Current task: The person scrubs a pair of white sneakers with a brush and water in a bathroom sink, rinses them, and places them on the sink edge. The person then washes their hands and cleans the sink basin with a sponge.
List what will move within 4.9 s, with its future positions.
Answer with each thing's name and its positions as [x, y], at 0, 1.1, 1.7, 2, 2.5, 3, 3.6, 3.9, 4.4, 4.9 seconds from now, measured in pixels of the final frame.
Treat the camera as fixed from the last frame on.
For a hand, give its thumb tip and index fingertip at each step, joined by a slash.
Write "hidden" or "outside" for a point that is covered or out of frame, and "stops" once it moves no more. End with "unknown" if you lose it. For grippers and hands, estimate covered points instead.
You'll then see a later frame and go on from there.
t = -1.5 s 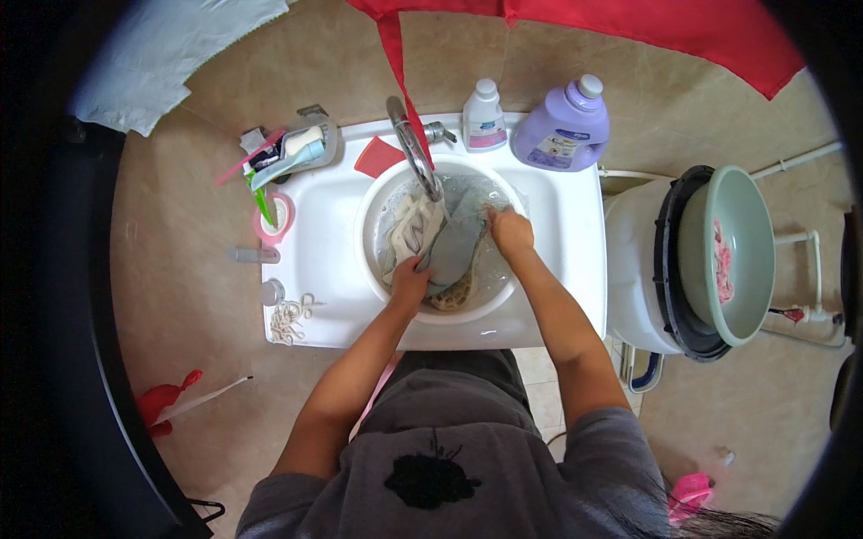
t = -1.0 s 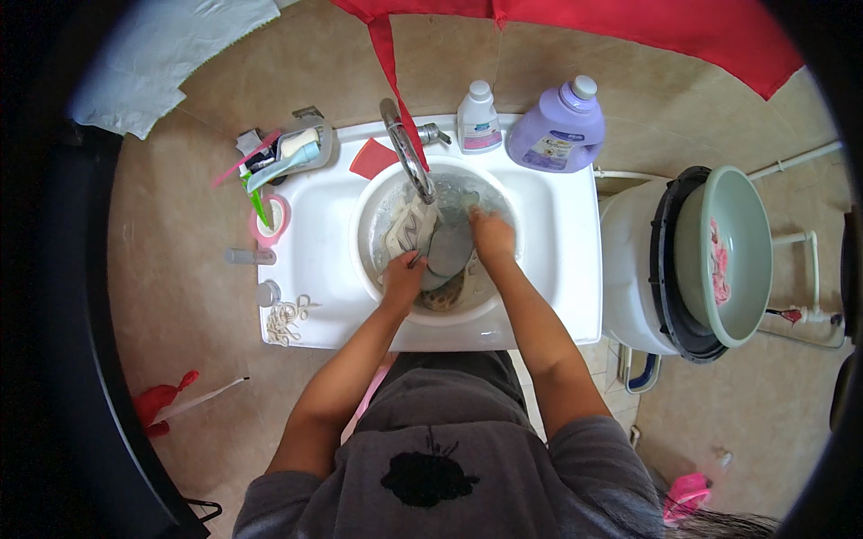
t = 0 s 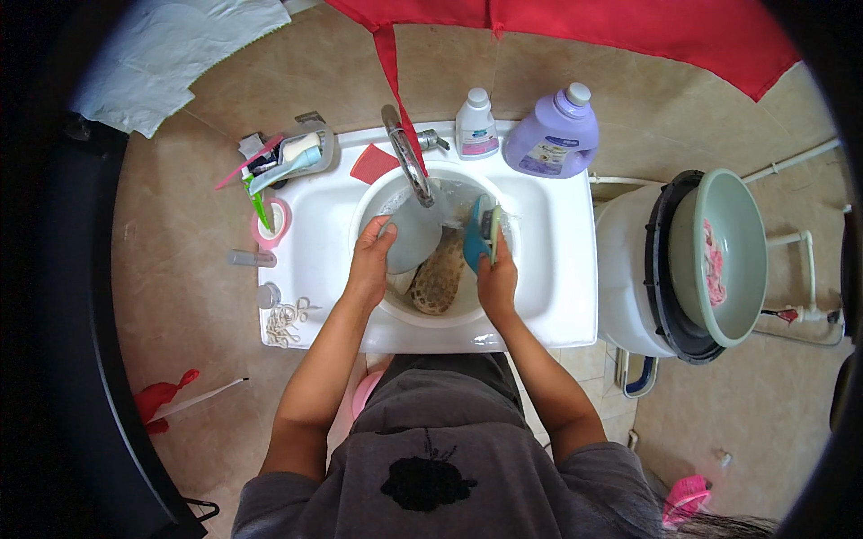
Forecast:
pale green scrub brush: [494, 229] [459, 228] [437, 259] [472, 243] [448, 258] [446, 256] [457, 235] [437, 262] [476, 228] [471, 225]
pair of grey and blue insoles: [409, 229] [440, 263] [434, 271] [447, 264] [441, 275] [440, 279] [445, 261] [437, 282] [454, 258] [445, 254]
left hand: [395, 227]/[401, 218] [428, 255]/[430, 250] [423, 248]/[439, 241] [430, 249]/[440, 241] [430, 252]/[437, 244] [431, 255]/[435, 246] [436, 260]/[436, 250] [431, 257]/[436, 249] [439, 278]/[434, 254] [439, 290]/[436, 268]
right hand: [478, 259]/[491, 229] [462, 245]/[458, 232] [446, 276]/[440, 263] [475, 254]/[468, 237] [461, 274]/[453, 258] [453, 273]/[450, 261] [458, 240]/[461, 243] [454, 278]/[444, 260] [473, 241]/[469, 228] [468, 232]/[468, 225]

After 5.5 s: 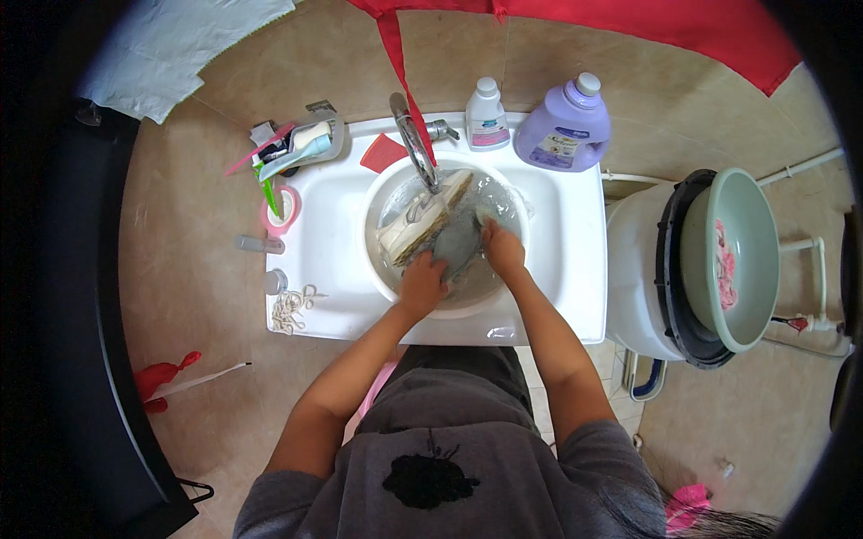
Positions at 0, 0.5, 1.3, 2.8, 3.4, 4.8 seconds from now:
pale green scrub brush: [484, 218] [497, 218] [444, 236] [492, 213] [499, 224] hidden
pair of grey and blue insoles: [457, 240] [465, 234] [458, 222] [454, 238] [453, 240] [436, 232]
left hand: [444, 282]/[445, 264] [441, 273]/[447, 261] [425, 244]/[426, 246] [418, 245]/[414, 243] [414, 248]/[413, 250] [396, 264]/[412, 259]
right hand: [485, 230]/[487, 222] [500, 226]/[500, 218] [456, 255]/[447, 233] [493, 227]/[490, 211] [496, 245]/[494, 226] [455, 183]/[434, 191]

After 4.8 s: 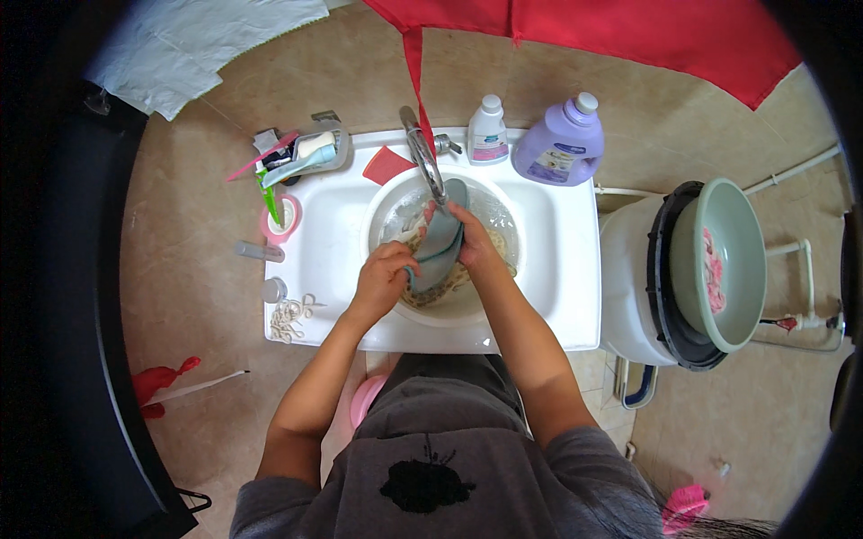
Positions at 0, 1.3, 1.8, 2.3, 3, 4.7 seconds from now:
pair of grey and blue insoles: [438, 243] [446, 228] [449, 232] [600, 222] [512, 227] [439, 226]
left hand: [400, 273]/[416, 268] [436, 199]/[441, 212] [448, 197]/[450, 207] [592, 191]/[597, 209] [496, 195]/[502, 208] [412, 202]/[432, 216]
right hand: [456, 195]/[435, 203] [452, 197]/[442, 189] [459, 201]/[453, 188] [619, 187]/[611, 198] [537, 205]/[533, 205] [536, 265]/[538, 255]

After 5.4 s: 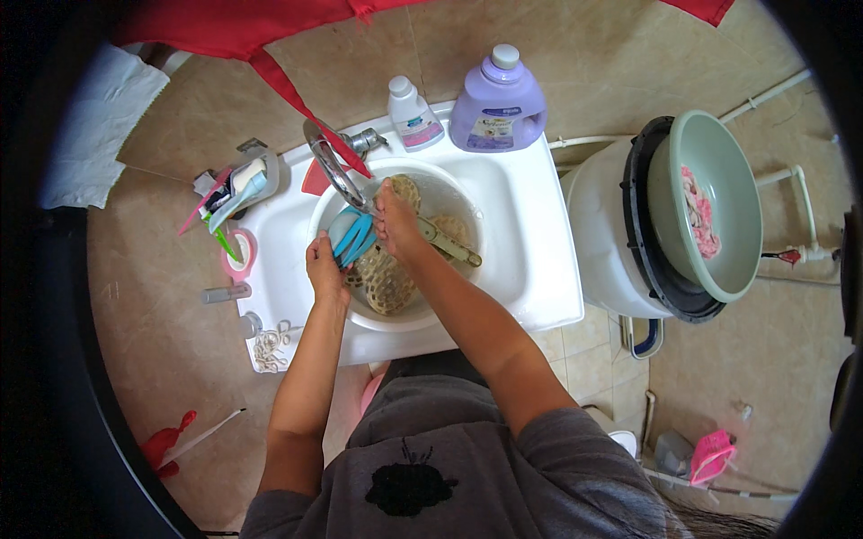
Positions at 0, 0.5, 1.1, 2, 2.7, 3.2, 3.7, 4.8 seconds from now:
pale green scrub brush: [448, 244] [448, 244] [448, 244] [448, 244] [448, 244] [420, 216] [386, 204] [357, 236]
pair of grey and blue insoles: [355, 236] [389, 232] [551, 253] [547, 227] [551, 241] [537, 240] stops
white sneaker: [402, 195] [402, 195] [402, 195] [402, 195] [402, 195] [375, 234] [379, 251] [382, 268]
left hand: [323, 232]/[329, 237] [365, 219]/[372, 218] [536, 212]/[540, 235] [513, 177]/[533, 199] [432, 249]/[428, 218] [382, 257]/[363, 226] [397, 269]/[374, 237] [399, 260]/[387, 254]
right hand: [379, 189]/[375, 206] [386, 208]/[383, 188] [558, 219]/[551, 230] [560, 239]/[573, 206] [569, 289]/[581, 266] [449, 223]/[448, 206] [440, 217]/[427, 197] [410, 232]/[410, 220]

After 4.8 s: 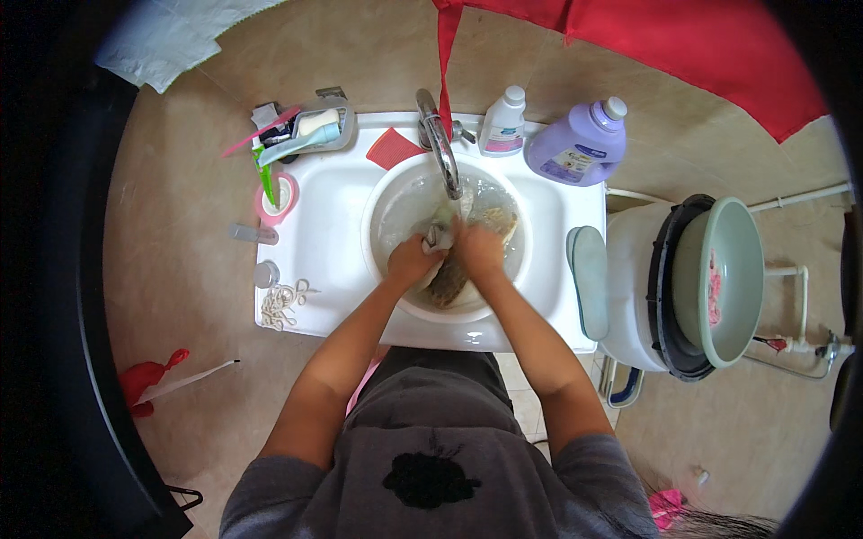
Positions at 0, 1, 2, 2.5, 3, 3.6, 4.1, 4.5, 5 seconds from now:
pale green scrub brush: [446, 218] [539, 208] [643, 287] [647, 283] [634, 268] [461, 282] [463, 254] [458, 226] [471, 244]
white sneaker: [442, 256] [491, 222] [615, 279] stops
white sneaker: [494, 232] [494, 232] [494, 232] [494, 232] [451, 236] [447, 247] [449, 263] [451, 272] [456, 272]
left hand: [440, 253]/[428, 244] [465, 241]/[474, 227] [595, 346]/[613, 324] [512, 276]/[518, 245] [465, 254]/[428, 225] [420, 242]/[442, 249] [432, 246]/[452, 249] [435, 247]/[453, 252] [449, 245]/[463, 251]
right hand: [461, 229]/[462, 219] [492, 226]/[536, 198] [622, 286]/[629, 279] [617, 298]/[636, 282] [590, 287]/[605, 264] [457, 293]/[453, 281] [466, 272]/[460, 256] [460, 240]/[458, 232] [468, 261]/[473, 248]

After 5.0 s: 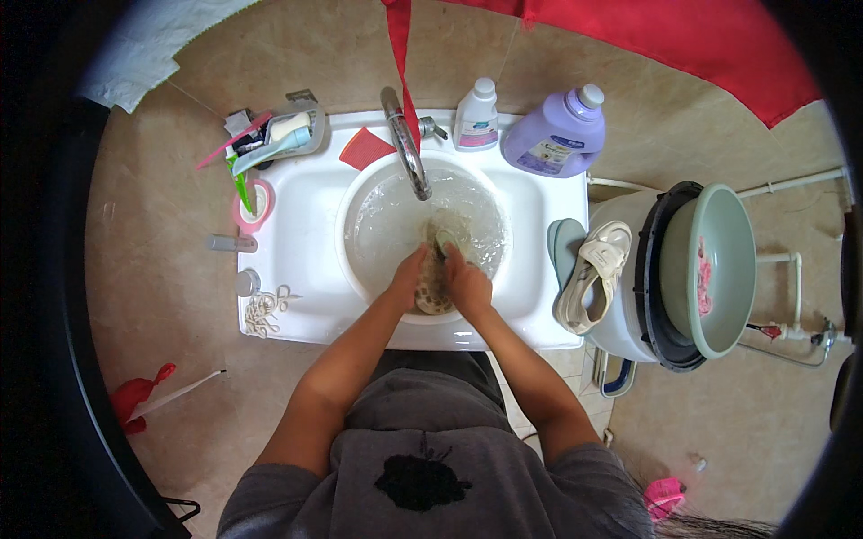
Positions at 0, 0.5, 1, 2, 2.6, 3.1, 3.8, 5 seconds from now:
pale green scrub brush: [445, 244] [470, 225] [504, 200] hidden [642, 212] [578, 201] [588, 222] [585, 229]
white sneaker: [437, 271] [462, 238] [474, 212] [576, 212] [591, 208] [574, 211] stops
left hand: [428, 244]/[442, 249] [466, 275]/[474, 255] [452, 207]/[474, 204] [528, 223]/[516, 194] [553, 229]/[543, 210] [501, 222]/[487, 204] [430, 208]/[431, 213] [527, 335]/[540, 312]
right hand: [448, 260]/[452, 246] [482, 227]/[474, 232] [471, 242]/[512, 197] [601, 210]/[620, 203] [622, 215]/[650, 212] [556, 222]/[578, 203] [554, 252]/[582, 234] [539, 340]/[543, 337]

